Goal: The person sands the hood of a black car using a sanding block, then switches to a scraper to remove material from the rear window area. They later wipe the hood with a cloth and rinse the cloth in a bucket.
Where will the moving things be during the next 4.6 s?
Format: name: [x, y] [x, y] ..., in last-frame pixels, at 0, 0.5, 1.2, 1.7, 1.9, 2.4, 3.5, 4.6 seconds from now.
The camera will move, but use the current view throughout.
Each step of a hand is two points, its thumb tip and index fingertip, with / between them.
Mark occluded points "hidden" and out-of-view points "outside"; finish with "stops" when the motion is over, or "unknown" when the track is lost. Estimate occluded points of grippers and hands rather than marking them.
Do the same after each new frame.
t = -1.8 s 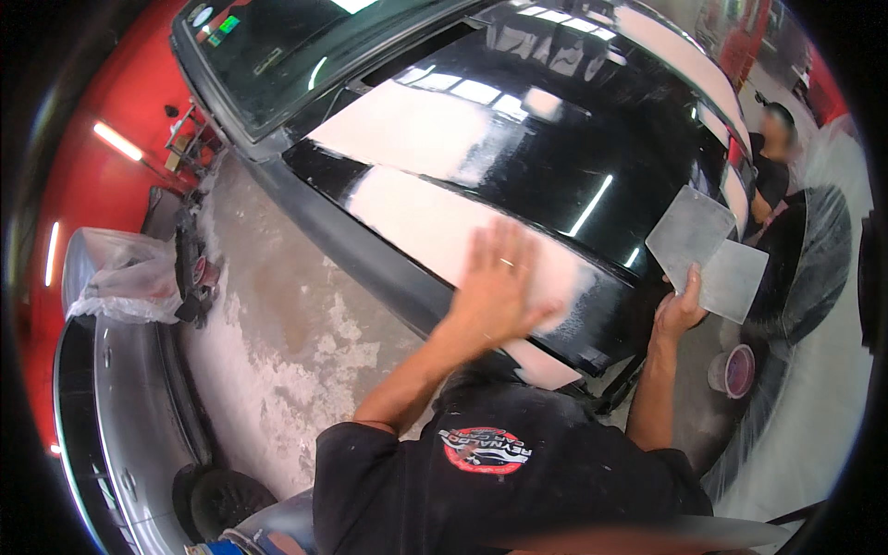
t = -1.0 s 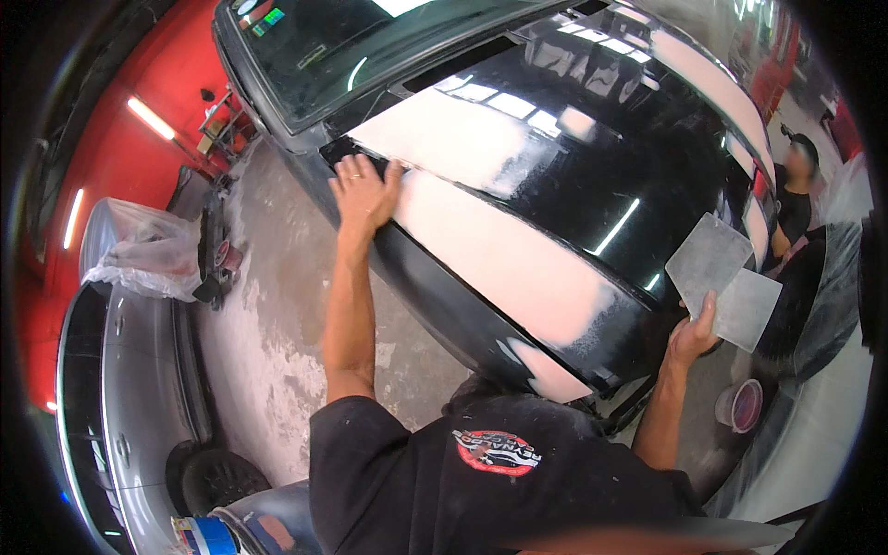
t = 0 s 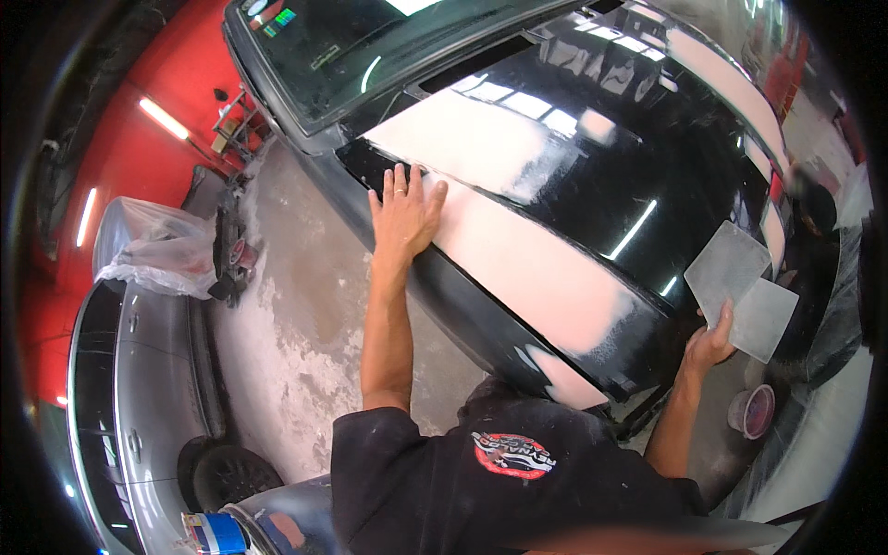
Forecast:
pair of flat metal scrapers: [741, 290] [741, 290] [739, 289] [739, 289] [740, 289] [741, 290] [741, 288] [664, 144]
left hand: [446, 187]/[410, 166] [580, 341]/[591, 281] [563, 270]/[536, 218] [488, 202]/[441, 176] [489, 208]/[445, 176] [500, 216]/[477, 195] [428, 166]/[394, 155] [435, 172]/[400, 153]
right hand: [727, 304]/[736, 296] [728, 304]/[735, 295] [724, 305]/[730, 297] [725, 304]/[733, 297] [725, 305]/[735, 296] [728, 304]/[736, 295] [729, 301]/[735, 293] [684, 167]/[682, 137]

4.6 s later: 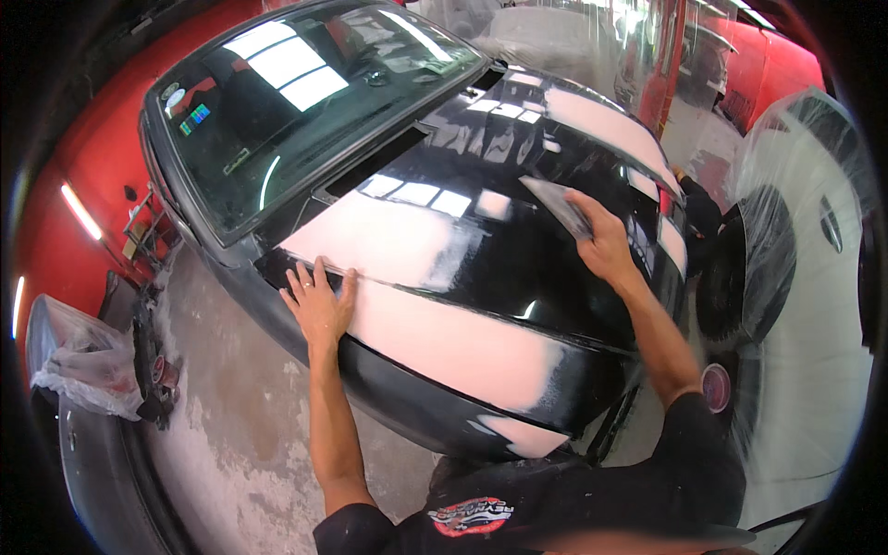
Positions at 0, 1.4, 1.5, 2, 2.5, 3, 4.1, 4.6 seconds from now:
pair of flat metal scrapers: [558, 205] [478, 150] [478, 150] [478, 150] [478, 150] [478, 150] hidden hidden
left hand: [352, 275]/[316, 260] [333, 273]/[317, 254] [330, 272]/[317, 253] [334, 266]/[318, 244] [532, 409]/[516, 377] [564, 402]/[540, 389] [619, 378]/[608, 374] [630, 369]/[621, 370]
right hand: [578, 219]/[571, 194] [601, 410]/[623, 381] [598, 420]/[620, 392] [534, 534]/[544, 520] [610, 519]/[614, 503] [683, 456]/[681, 446] [685, 403]/[692, 395] [692, 380]/[690, 382]

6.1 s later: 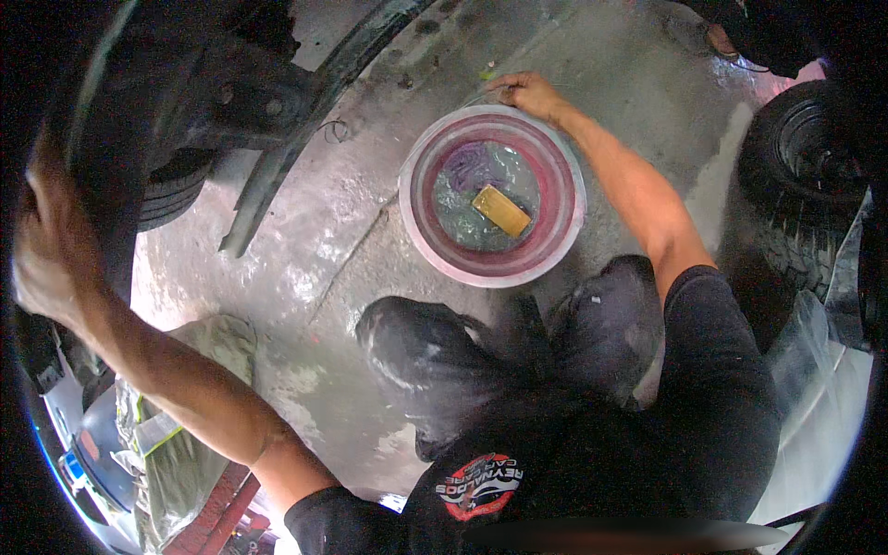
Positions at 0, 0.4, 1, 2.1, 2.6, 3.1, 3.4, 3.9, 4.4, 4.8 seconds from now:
red and white plastic bucket: [493, 196] [498, 215] stops
wooden sanding block: [501, 211] [501, 211] [501, 211] hidden hidden [559, 228] [556, 198] [549, 153] [555, 166] [560, 180]
small yellow-backed sandpaper piece: hidden hidden hidden hidden hidden hidden hidden [468, 192] [518, 208] [563, 225]
yellow-backed sandpaper sheets: hidden hidden hidden hidden hidden [552, 254] [530, 249] [549, 212] [526, 230] [535, 230]
purple cloth: [469, 169] [469, 169] hidden [476, 260] [481, 269] [485, 274] [487, 263] [489, 241] stops
light blue cloth: hidden hidden hidden hidden [476, 193] [510, 233] [488, 208] [436, 195] [466, 198] [475, 226]
right hand: [495, 99]/[485, 95] [507, 105]/[496, 87] [526, 183]/[512, 169] [490, 219]/[476, 194] [490, 196]/[479, 175] [518, 208]/[511, 172] [509, 218]/[497, 186] [539, 175]/[531, 155] [511, 201]/[504, 177] [555, 197]/[539, 161]

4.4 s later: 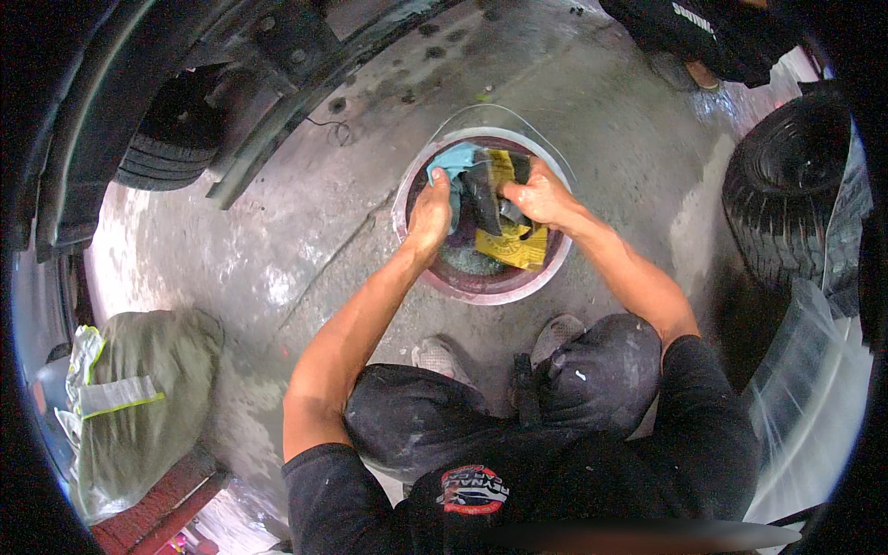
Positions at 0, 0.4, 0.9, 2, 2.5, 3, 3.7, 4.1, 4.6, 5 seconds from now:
wooden sanding block: [535, 149] [537, 153] [522, 166] [559, 215] [561, 231] [557, 223] [562, 216] [555, 222] [547, 229] [532, 200]
small yellow-backed sandpaper piece: [501, 193] [546, 205] [513, 204] [494, 170] [498, 191] [483, 171] [483, 165] [476, 176] [447, 166] [487, 172]
yellow-backed sandpaper sheets: [509, 222] [511, 210] [483, 217] [496, 193] [520, 218] [511, 210] [510, 226] [495, 236] stops
light blue cloth: [451, 166] [458, 196] [458, 196] [458, 196] [458, 196] [458, 196] [458, 196] hidden hidden hidden
left hand: [438, 167]/[451, 183] [446, 197]/[434, 182] [456, 170]/[477, 178] [458, 175]/[434, 144] [500, 229]/[472, 144] [464, 183]/[465, 167] [470, 220]/[452, 188] [497, 223]/[474, 185] [429, 160]/[439, 156] [493, 186]/[491, 164]
right hand: [495, 187]/[489, 169] [537, 172]/[522, 145] [506, 178]/[487, 148] [499, 147]/[518, 177] [497, 141]/[492, 189] [484, 168]/[479, 178] [496, 161]/[500, 156] [480, 160]/[484, 175] [484, 165]/[486, 177] [526, 119]/[502, 122]

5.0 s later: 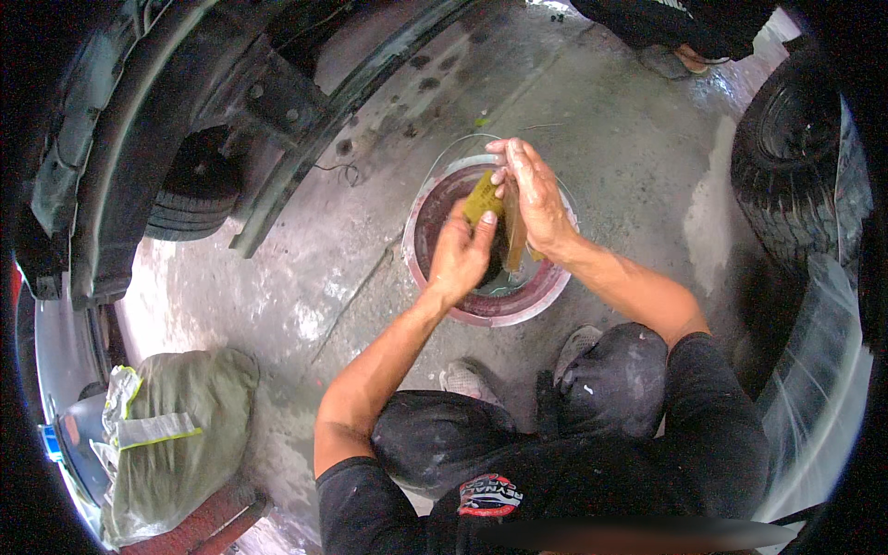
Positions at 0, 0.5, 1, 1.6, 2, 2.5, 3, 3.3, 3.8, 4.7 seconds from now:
wooden sanding block: [515, 229] [494, 221] [477, 208] [467, 210] [469, 212] [468, 200] [491, 210] [498, 203] [487, 213] [500, 215]
small yellow-backed sandpaper piece: [484, 201] [466, 191] [447, 179] [448, 179] [450, 175] [442, 175] [468, 191] [475, 181] [465, 192] [476, 196]
left hand: [491, 214]/[488, 192] [465, 204]/[468, 182] [441, 193]/[454, 170] [444, 202]/[424, 158] [440, 201]/[431, 158] [451, 205]/[406, 159] [454, 202]/[436, 182] [453, 196]/[441, 173] [470, 199]/[454, 179] [503, 231]/[489, 218]
right hand: [509, 146]/[490, 151] [473, 218]/[462, 175] [462, 208]/[487, 167] [471, 217]/[469, 170] [468, 223]/[474, 172] [469, 234]/[465, 187] [494, 176]/[469, 178] [505, 172]/[477, 168] [483, 202]/[467, 171] [478, 207]/[480, 193]

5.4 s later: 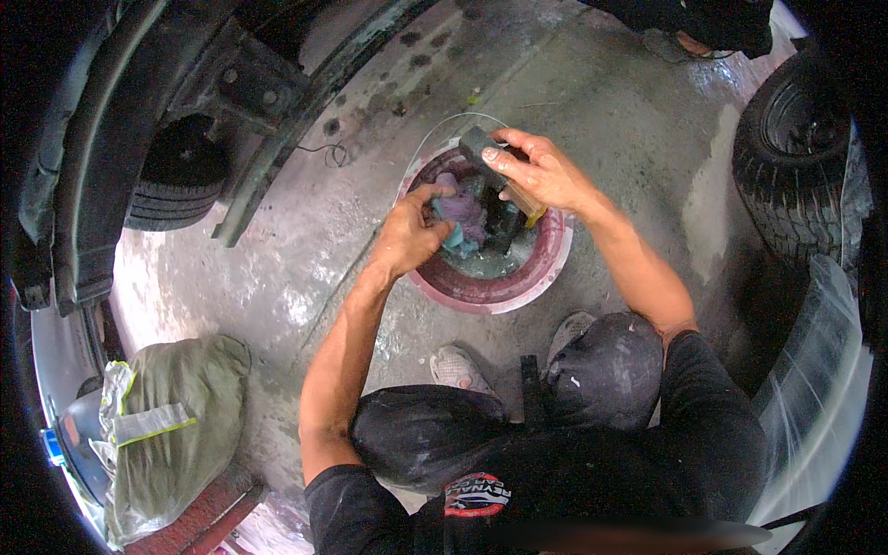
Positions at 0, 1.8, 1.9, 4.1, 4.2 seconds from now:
wooden sanding block: [505, 176] [756, 303] [763, 303] hidden hidden
small yellow-backed sandpaper piece: [484, 154] [766, 275] [775, 277] hidden hidden
light blue cloth: [457, 240] [513, 18] [526, 8] hidden hidden
left hand: [453, 220]/[450, 196] outside outside unknown
right hand: [486, 152]/[485, 145] [781, 285]/[762, 260] [788, 293]/[771, 268] unknown

